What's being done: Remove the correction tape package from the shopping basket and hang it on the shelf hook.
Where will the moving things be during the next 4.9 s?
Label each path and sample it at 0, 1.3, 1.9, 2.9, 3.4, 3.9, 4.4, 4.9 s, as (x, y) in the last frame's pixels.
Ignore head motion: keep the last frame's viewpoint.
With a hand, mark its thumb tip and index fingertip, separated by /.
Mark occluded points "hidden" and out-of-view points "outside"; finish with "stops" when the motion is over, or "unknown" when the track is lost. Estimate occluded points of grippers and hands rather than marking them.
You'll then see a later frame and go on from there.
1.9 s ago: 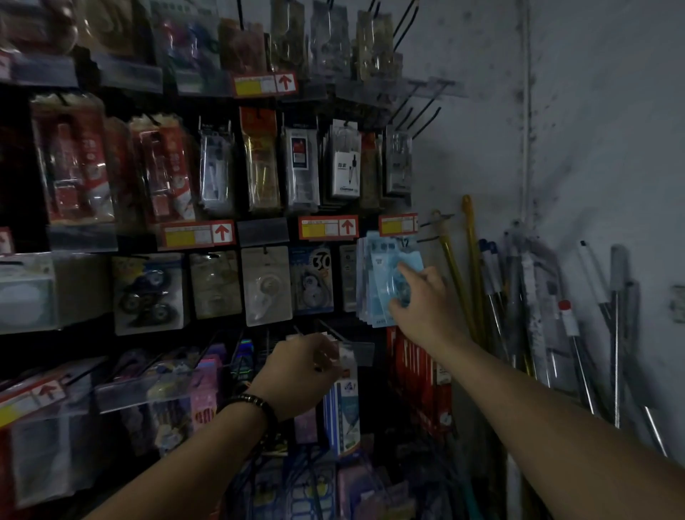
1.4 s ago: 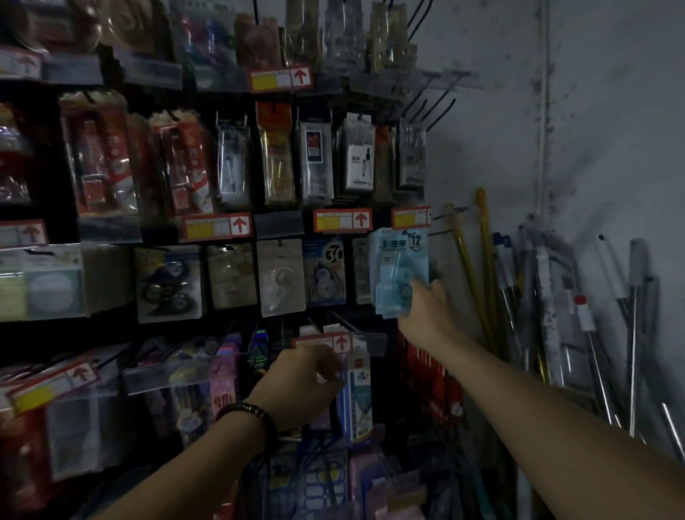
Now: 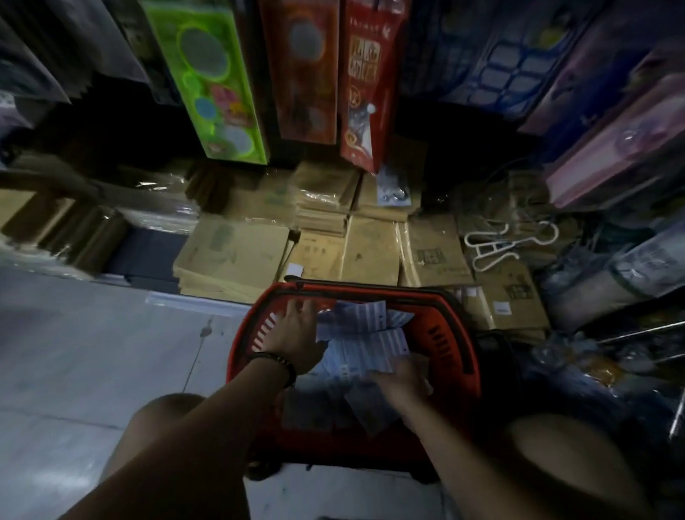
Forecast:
purple correction tape pack marked 12: hidden (382, 339) (352, 343) (493, 48) hidden hidden hidden hidden
blue correction tape pack marked 12: (372, 352) (412, 327) (417, 353) (660, 182) hidden hidden hidden hidden
left hand: (326, 344)/(316, 301) (375, 363)/(370, 365) (367, 412)/(333, 361) (552, 217)/(531, 125) unknown
right hand: (364, 376)/(382, 366) (385, 345)/(376, 345) (399, 387)/(392, 399) (562, 305)/(662, 132) unknown

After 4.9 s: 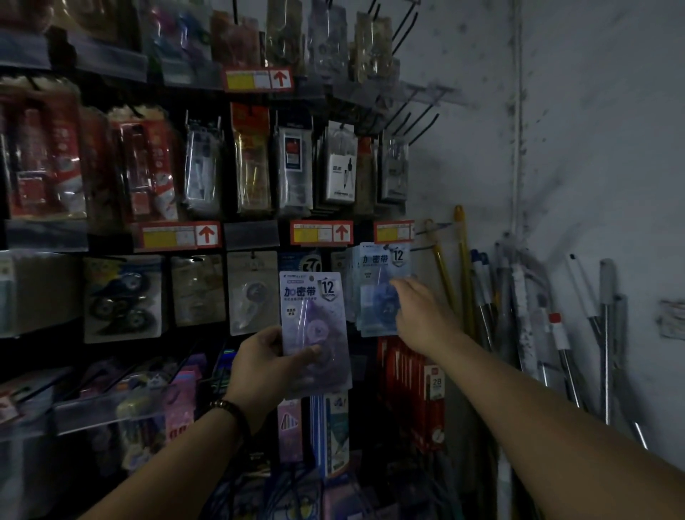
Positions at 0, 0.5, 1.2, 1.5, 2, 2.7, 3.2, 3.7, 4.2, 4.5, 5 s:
purple correction tape pack marked 12: (316, 332) (333, 317) (395, 288) (389, 289) (386, 290) hidden hidden hidden hidden hidden hidden
left hand: (320, 351)/(312, 341) (346, 347)/(334, 333) (322, 374)/(319, 361) (315, 384)/(315, 370) (296, 425)/(293, 418) outside outside outside outside outside outside
right hand: (402, 314)/(390, 278) (339, 382)/(345, 311) (390, 308)/(401, 259) (387, 311)/(395, 270) (390, 338)/(388, 288) outside outside outside outside outside outside

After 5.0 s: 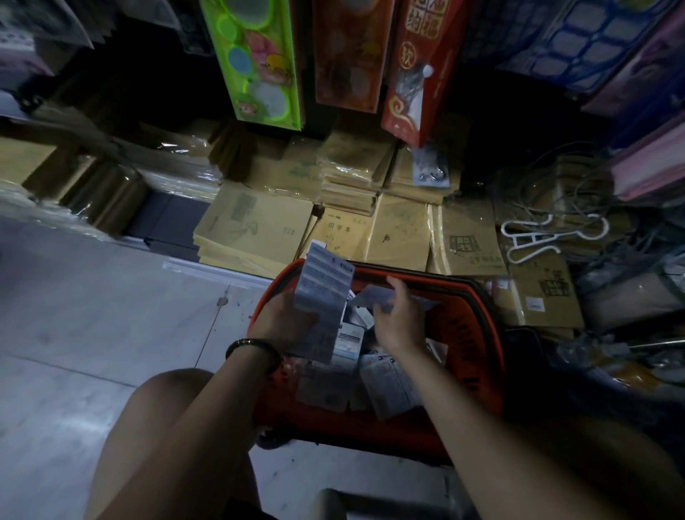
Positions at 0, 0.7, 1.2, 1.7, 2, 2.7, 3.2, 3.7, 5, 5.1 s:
blue correction tape pack marked 12: (383, 300) (410, 332) (397, 339) (478, 317) outside hidden hidden hidden hidden hidden
blue correction tape pack marked 12: (321, 302) (331, 317) (335, 354) (416, 354) (488, 221) hidden hidden hidden hidden hidden
left hand: (317, 313)/(315, 299) (327, 325)/(329, 313) (336, 329)/(349, 332) (463, 371)/(387, 299) (508, 204)/(457, 185) unknown
right hand: (377, 305)/(384, 281) (395, 346)/(399, 347) (413, 392)/(427, 342) (495, 395)/(530, 336) outside unknown

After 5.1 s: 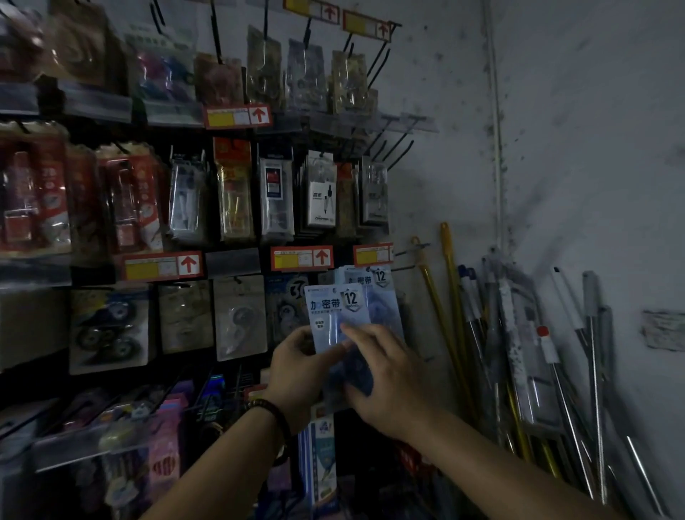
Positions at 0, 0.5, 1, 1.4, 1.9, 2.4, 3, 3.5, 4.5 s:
blue correction tape pack marked 12: (339, 335) (376, 313) stops
left hand: (348, 343)/(338, 331) (311, 375)/(311, 371) (313, 381)/(312, 382) (309, 394)/(306, 394) (280, 488)/(280, 488) outside unknown
right hand: (341, 378)/(346, 316) (369, 336)/(379, 293) (365, 326)/(373, 283) (370, 327)/(377, 288) (370, 396)/(369, 351) outside outside outside outside

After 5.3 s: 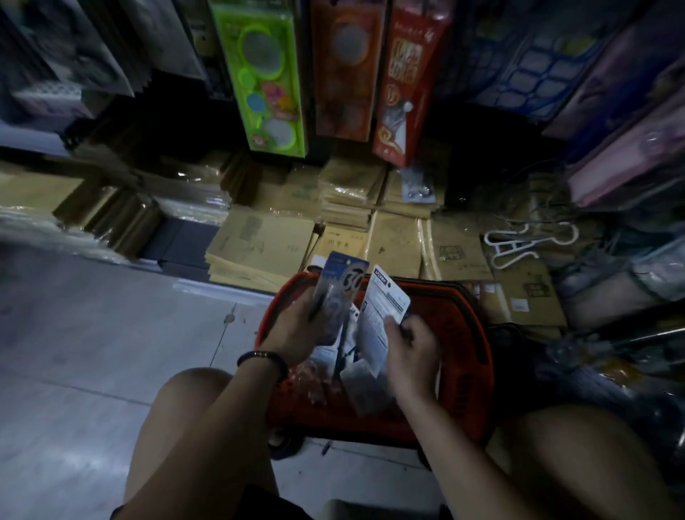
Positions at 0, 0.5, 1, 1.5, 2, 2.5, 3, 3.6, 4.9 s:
grey correction tape on blue card marked 30: (337, 295) (373, 263) outside hidden hidden hidden hidden hidden hidden
purple correction tape on blue card marked 30: (381, 319) (414, 281) (601, 134) hidden hidden hidden hidden hidden hidden
left hand: (341, 306)/(339, 286) (405, 312)/(398, 277) (512, 128)/(516, 58) unknown
right hand: (388, 320)/(397, 342) (429, 304)/(408, 274) (548, 264)/(625, 74) unknown

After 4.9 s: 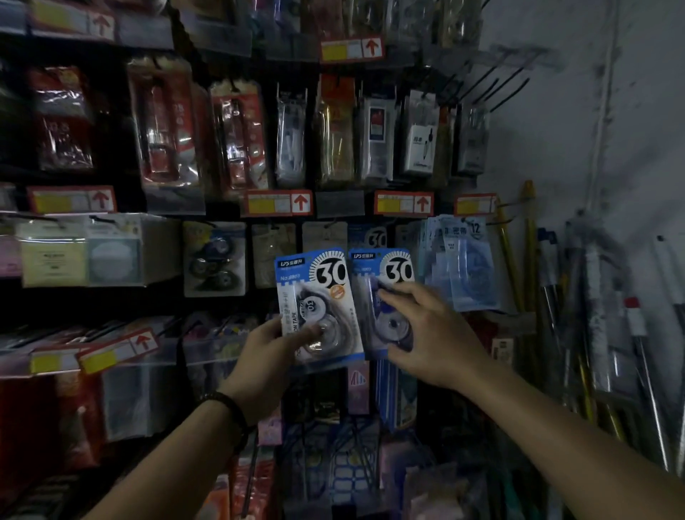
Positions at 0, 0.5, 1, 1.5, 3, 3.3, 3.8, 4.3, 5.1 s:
grey correction tape on blue card marked 30: (318, 310) (331, 331) (389, 291) (395, 260) hidden hidden hidden hidden hidden
purple correction tape on blue card marked 30: (383, 300) (353, 317) (321, 335) (315, 340) (406, 277) (403, 263) (394, 265) (390, 279) hidden
left hand: (317, 325)/(322, 316) (333, 345)/(331, 328) (319, 339)/(305, 316) (312, 346)/(300, 319) (358, 335)/(354, 306) (341, 337)/(337, 309) (343, 346)/(340, 318) outside outside
right hand: (385, 344)/(383, 286) (346, 369)/(368, 286) (374, 320)/(387, 262) (385, 289)/(392, 238) (389, 301)/(407, 254) (387, 287)/(403, 244) (388, 292)/(395, 249) (348, 426)/(350, 408) outside

